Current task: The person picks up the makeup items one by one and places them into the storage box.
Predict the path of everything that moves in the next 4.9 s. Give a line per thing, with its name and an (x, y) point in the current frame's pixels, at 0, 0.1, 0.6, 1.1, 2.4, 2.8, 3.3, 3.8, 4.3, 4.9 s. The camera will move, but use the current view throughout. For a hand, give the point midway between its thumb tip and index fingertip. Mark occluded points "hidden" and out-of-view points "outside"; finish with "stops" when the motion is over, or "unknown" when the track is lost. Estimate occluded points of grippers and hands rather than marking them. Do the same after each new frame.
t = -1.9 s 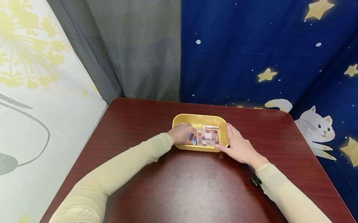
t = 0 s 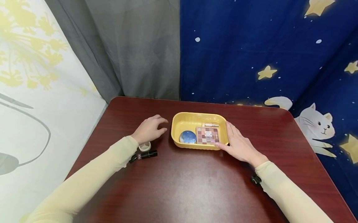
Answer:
small round white makeup jar: (145, 146) (145, 146) (145, 146) (145, 146) (156, 132) (163, 126) (176, 120) (185, 122) (189, 124) (194, 126)
left hand: (164, 126) (161, 127) (148, 139) (143, 146) (155, 132) (162, 126) (175, 121) (184, 123) (188, 125) (190, 127)

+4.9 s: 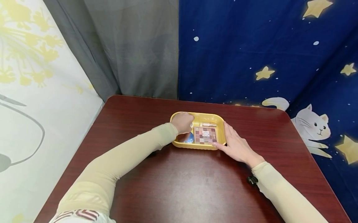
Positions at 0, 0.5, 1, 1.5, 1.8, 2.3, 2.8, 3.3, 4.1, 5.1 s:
black lipstick tube: (145, 154) (145, 154) (145, 154) (145, 154) (145, 154) (145, 154) (147, 153) (147, 155) (154, 146) (171, 123)
left hand: (188, 126) (189, 126) (188, 124) (169, 113) (161, 116) (151, 133) (148, 152) (144, 157) (152, 148) (170, 123)

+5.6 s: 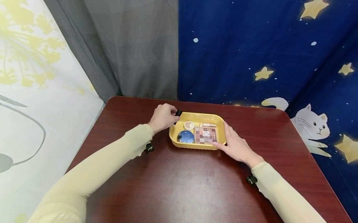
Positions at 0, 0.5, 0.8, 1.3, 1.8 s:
left hand: (175, 116) (178, 118) (179, 119) (181, 120) (182, 122)

